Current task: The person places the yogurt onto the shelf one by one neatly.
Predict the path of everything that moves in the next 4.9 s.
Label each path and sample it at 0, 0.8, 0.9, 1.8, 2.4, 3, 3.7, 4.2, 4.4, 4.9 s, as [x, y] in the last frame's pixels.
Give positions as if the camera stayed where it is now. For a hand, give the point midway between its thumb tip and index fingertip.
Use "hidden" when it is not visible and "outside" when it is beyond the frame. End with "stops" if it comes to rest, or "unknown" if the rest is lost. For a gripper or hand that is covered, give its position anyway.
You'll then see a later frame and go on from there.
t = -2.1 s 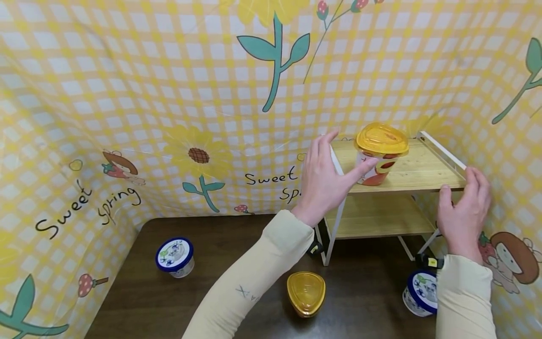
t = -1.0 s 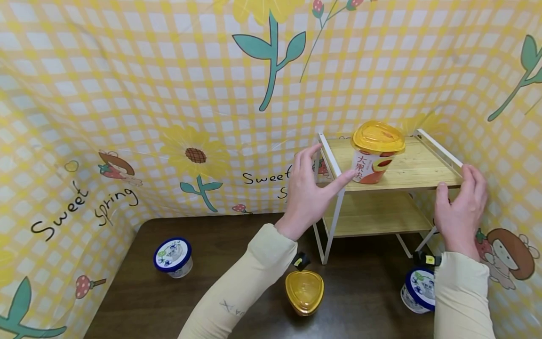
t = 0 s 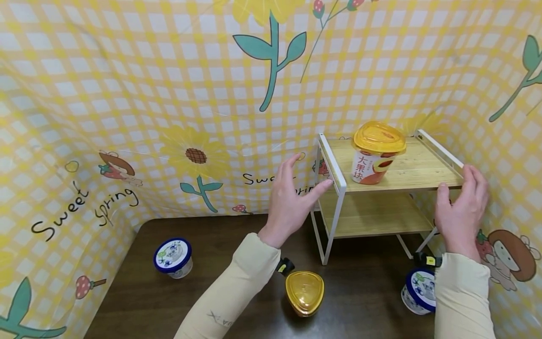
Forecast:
left hand: [304, 166] [282, 175] [278, 177] [256, 195] [234, 206] [212, 213] [180, 215] [163, 223] [158, 226] [147, 233]

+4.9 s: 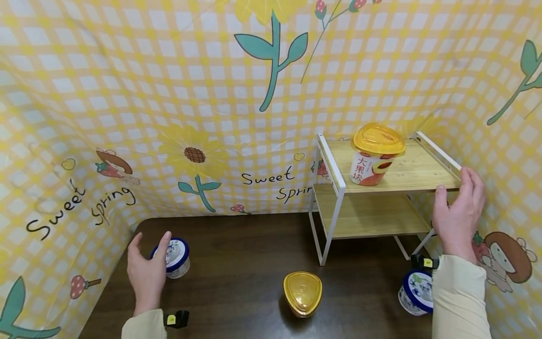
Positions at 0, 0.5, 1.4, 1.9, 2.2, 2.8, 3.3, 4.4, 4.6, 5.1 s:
left hand: [145, 233] [143, 236] [158, 246] [161, 250] [161, 251] [165, 253] [166, 253] [165, 256] [165, 255] [164, 249]

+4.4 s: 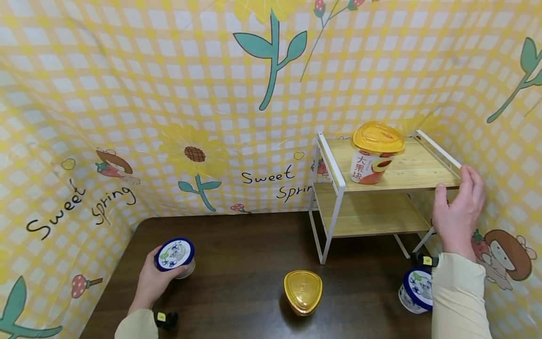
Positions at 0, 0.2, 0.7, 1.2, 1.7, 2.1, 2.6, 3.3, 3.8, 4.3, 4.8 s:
white yogurt cup with blue lid: [176, 258] [176, 257] [175, 253] [176, 250] [178, 249] [181, 249] [182, 247] [189, 244] [194, 243] [199, 242] [204, 242]
left hand: [166, 255] [166, 254] [164, 248] [165, 245] [167, 243] [169, 242] [171, 240] [177, 236] [183, 236] [188, 235] [193, 234]

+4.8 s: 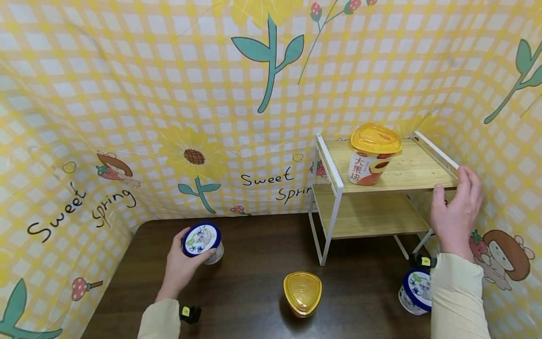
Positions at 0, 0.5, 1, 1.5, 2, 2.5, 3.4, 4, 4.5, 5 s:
white yogurt cup with blue lid: [203, 244] [210, 243] [217, 244] [223, 242] [227, 242] [231, 241] [242, 240] [252, 242] [256, 243] [261, 242]
left hand: [193, 236] [201, 236] [208, 237] [214, 236] [218, 236] [220, 235] [233, 235] [244, 237] [247, 238] [253, 237]

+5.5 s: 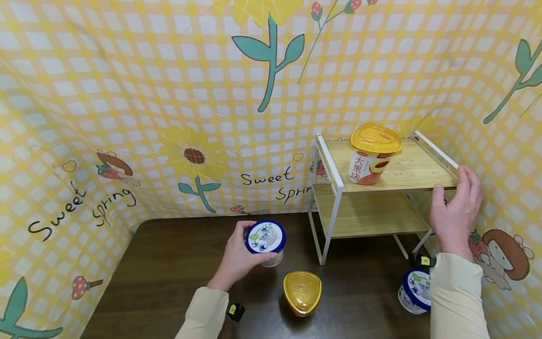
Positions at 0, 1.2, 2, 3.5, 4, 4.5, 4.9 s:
white yogurt cup with blue lid: [266, 241] [274, 241] [281, 243] [298, 246] [302, 246] [309, 246] [314, 247]
left hand: [257, 237] [266, 238] [273, 240] [290, 244] [294, 244] [300, 244] [305, 244]

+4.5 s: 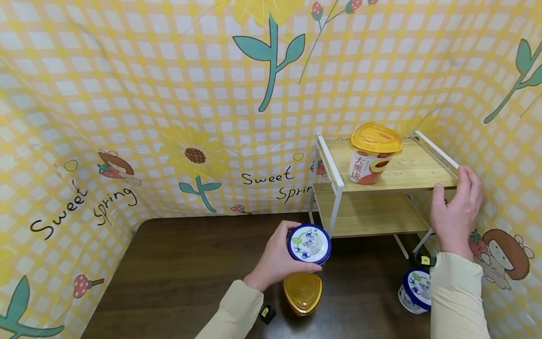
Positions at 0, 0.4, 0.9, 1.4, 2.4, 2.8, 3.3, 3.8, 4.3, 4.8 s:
white yogurt cup with blue lid: [309, 246] [314, 246] [323, 247] [338, 253] [348, 248] [357, 247] [365, 245] [370, 241] [376, 236] [378, 230]
left hand: [301, 243] [305, 243] [313, 243] [329, 250] [340, 243] [349, 244] [356, 242] [361, 239] [367, 234] [368, 228]

